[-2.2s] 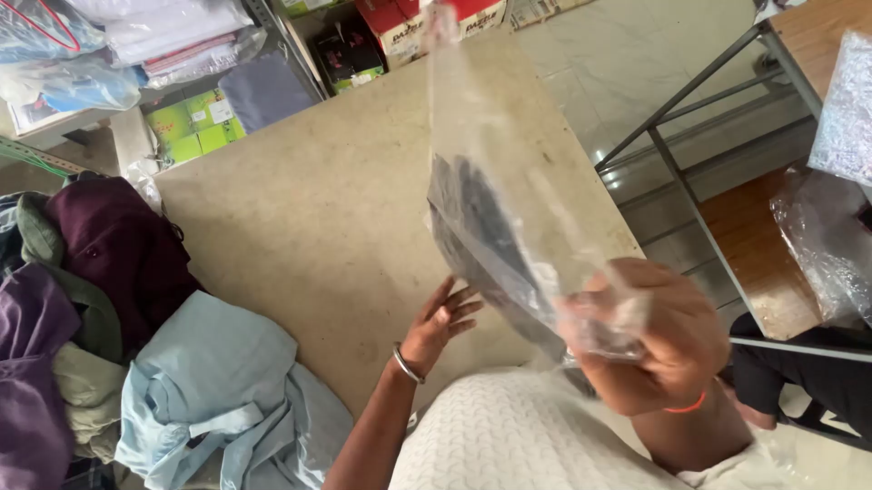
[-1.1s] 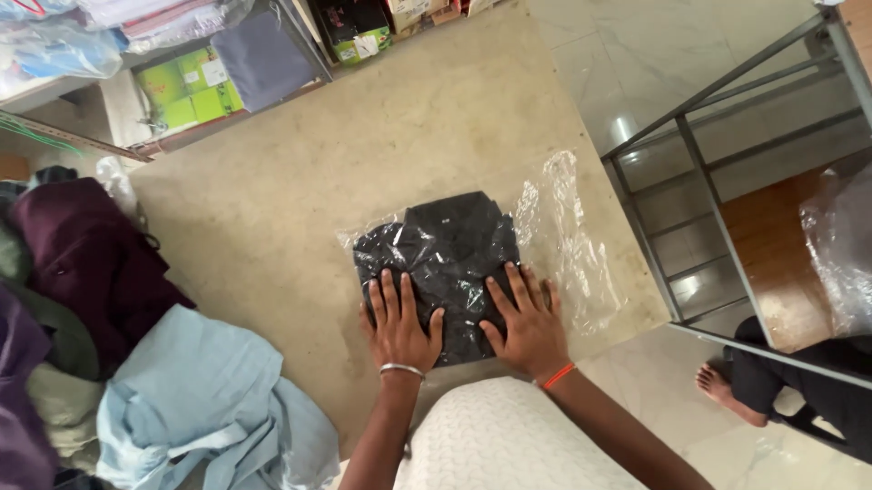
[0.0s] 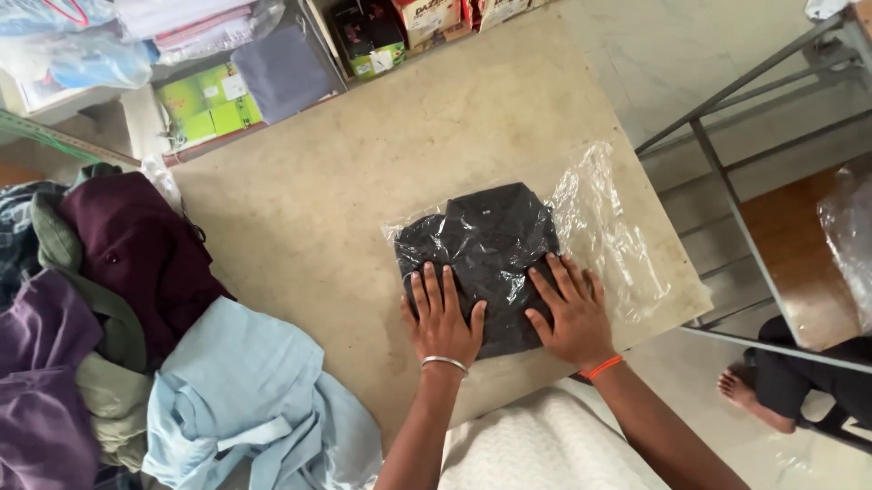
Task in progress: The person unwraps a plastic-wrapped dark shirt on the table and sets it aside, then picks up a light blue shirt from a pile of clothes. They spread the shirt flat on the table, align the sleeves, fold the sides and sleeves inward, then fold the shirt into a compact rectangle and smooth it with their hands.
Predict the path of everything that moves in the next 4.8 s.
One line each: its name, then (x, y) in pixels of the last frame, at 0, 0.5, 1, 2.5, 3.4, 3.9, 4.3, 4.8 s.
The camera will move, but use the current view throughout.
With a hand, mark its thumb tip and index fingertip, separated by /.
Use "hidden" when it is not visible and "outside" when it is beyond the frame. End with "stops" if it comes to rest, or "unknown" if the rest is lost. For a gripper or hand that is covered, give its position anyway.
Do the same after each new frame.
dark shirt in clear plastic bag: (484, 269) (489, 267) (484, 273) (607, 278) (686, 325) (677, 333) (642, 345) hidden
left hand: (482, 302)/(443, 268) (482, 300)/(444, 266) (476, 301)/(440, 269) (570, 373)/(561, 320) (443, 313)/(443, 308) (435, 318)/(434, 312) (436, 321)/(437, 315) (473, 365)/(472, 355)
right hand: (529, 308)/(534, 269) (534, 308)/(538, 269) (534, 310)/(534, 273) (627, 388)/(584, 351) (644, 366)/(637, 357) (651, 364)/(650, 360) (672, 344)/(667, 339) (569, 353)/(564, 335)

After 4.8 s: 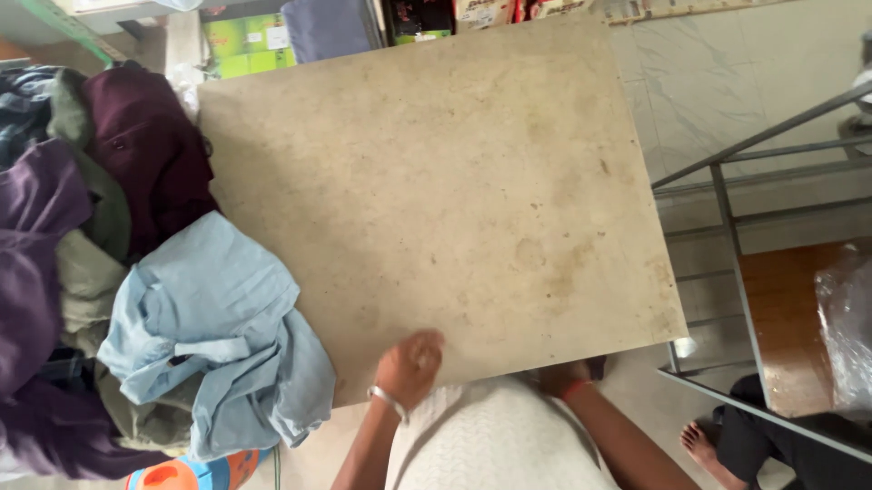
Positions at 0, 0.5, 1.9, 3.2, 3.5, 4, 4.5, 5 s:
light blue shirt: (218, 338) (218, 338) (218, 338) (476, 292) (613, 230) (528, 206) (516, 214) (518, 214)
left hand: (437, 350)/(438, 341) (452, 412)/(460, 392) (227, 351)/(182, 346) (401, 413)/(408, 382) (402, 406)/(413, 361) (403, 413)/(421, 402) (421, 410)/(426, 408) (469, 387)/(466, 383)
right hand: (535, 366)/(534, 348) (491, 411)/(472, 406) (485, 351)/(480, 358) (610, 260)/(621, 235) (773, 222)/(804, 185) (457, 281)/(457, 257) (444, 288)/(434, 264) (448, 287)/(439, 261)

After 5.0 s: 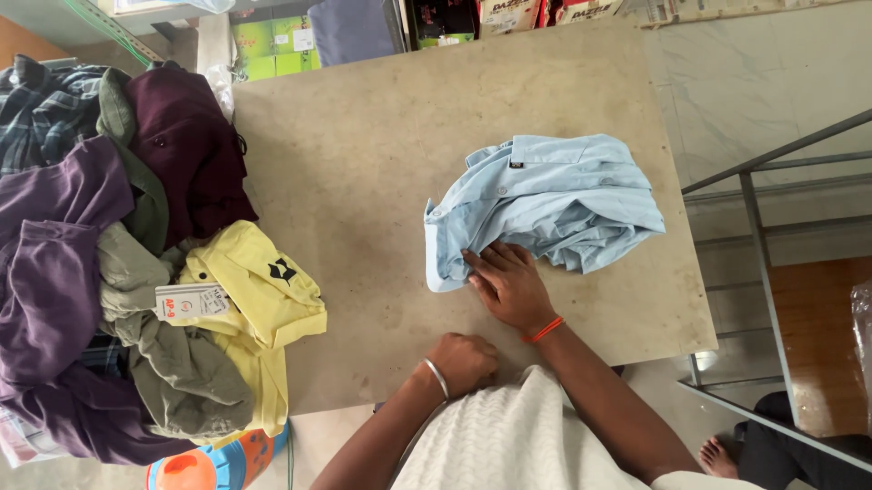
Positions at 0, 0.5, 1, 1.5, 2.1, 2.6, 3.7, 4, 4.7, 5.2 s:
light blue shirt: (545, 207) (547, 205) (551, 210) (544, 246) (519, 279) (474, 227) (542, 273) (539, 342) (460, 239) (448, 301)
left hand: (489, 378)/(486, 374) (489, 361)/(496, 361) (437, 313)/(422, 261) (475, 322)/(414, 242) (416, 277)/(418, 243) (314, 142)/(351, 91) (49, 178)/(99, 95) (17, 188)/(35, 154) (315, 289)/(315, 307) (291, 375)/(270, 363)
right hand: (473, 277)/(465, 251) (476, 280)/(467, 252) (489, 285)/(477, 266) (553, 410)/(502, 327) (632, 404)/(619, 376) (584, 310)/(567, 299) outside (837, 366)/(807, 325) (521, 273)/(548, 239) (592, 264)/(610, 237)

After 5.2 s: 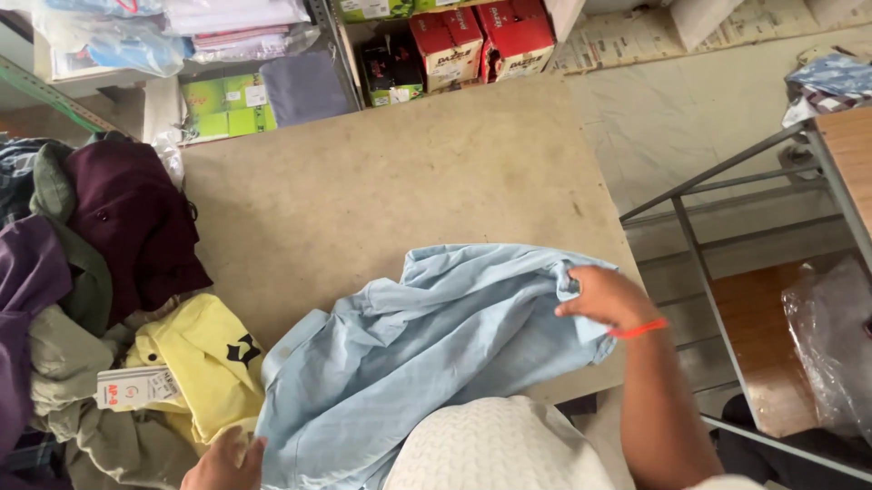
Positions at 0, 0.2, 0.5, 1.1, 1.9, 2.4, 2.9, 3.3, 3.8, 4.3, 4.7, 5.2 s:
light blue shirt: (422, 347) (432, 343) (439, 323) (435, 313) (408, 230) (437, 257) (464, 276) (460, 278) (444, 293) (445, 284) (438, 250) (434, 233)
left hand: (264, 447)/(241, 435) (306, 400)/(276, 368) (411, 336)/(384, 294) (330, 274)/(318, 270) (351, 349)/(290, 323) (310, 370)/(304, 357) (297, 348)/(271, 342) (278, 346)/(273, 346) (239, 344)/(214, 325) (318, 226)/(292, 207) (319, 187)/(280, 166) (320, 183)/(284, 164)
right hand: (556, 299)/(571, 270) (532, 278)/(536, 257) (486, 238)/(481, 199) (602, 249)/(613, 258) (539, 262)/(547, 245) (620, 286)/(629, 263) (627, 346)/(637, 321) (603, 327)/(617, 306) (602, 331)/(625, 289) (531, 201)/(529, 184) (515, 148)/(522, 117) (520, 126)/(531, 92)

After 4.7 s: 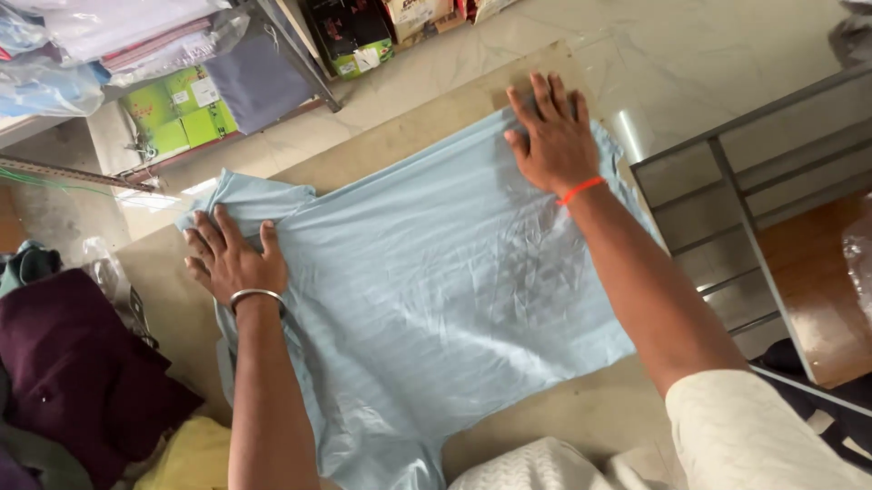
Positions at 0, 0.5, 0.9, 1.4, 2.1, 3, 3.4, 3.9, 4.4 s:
light blue shirt: (429, 279) (421, 260) (430, 257) (451, 242) (431, 259) stops
left hand: (269, 223)/(213, 205) (269, 216)/(217, 199) (260, 201)/(206, 183) (260, 210)/(199, 186) (398, 489)/(328, 488) outside outside outside outside/(294, 485)
right hand: (509, 132)/(513, 87) (512, 102)/(523, 51) (561, 174)/(568, 189) (617, 304)/(626, 285) (647, 290)/(641, 273) (644, 275)/(632, 261) (644, 274)/(634, 262) (641, 277)/(626, 261) (647, 291)/(637, 268)

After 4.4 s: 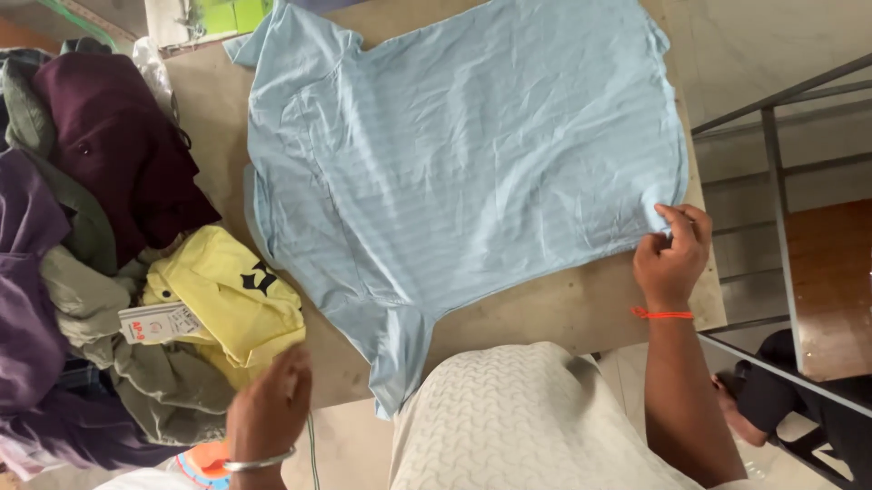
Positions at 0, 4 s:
light blue shirt: (463, 170) (466, 190)
right hand: (660, 237)/(655, 211) (655, 279)/(654, 257)

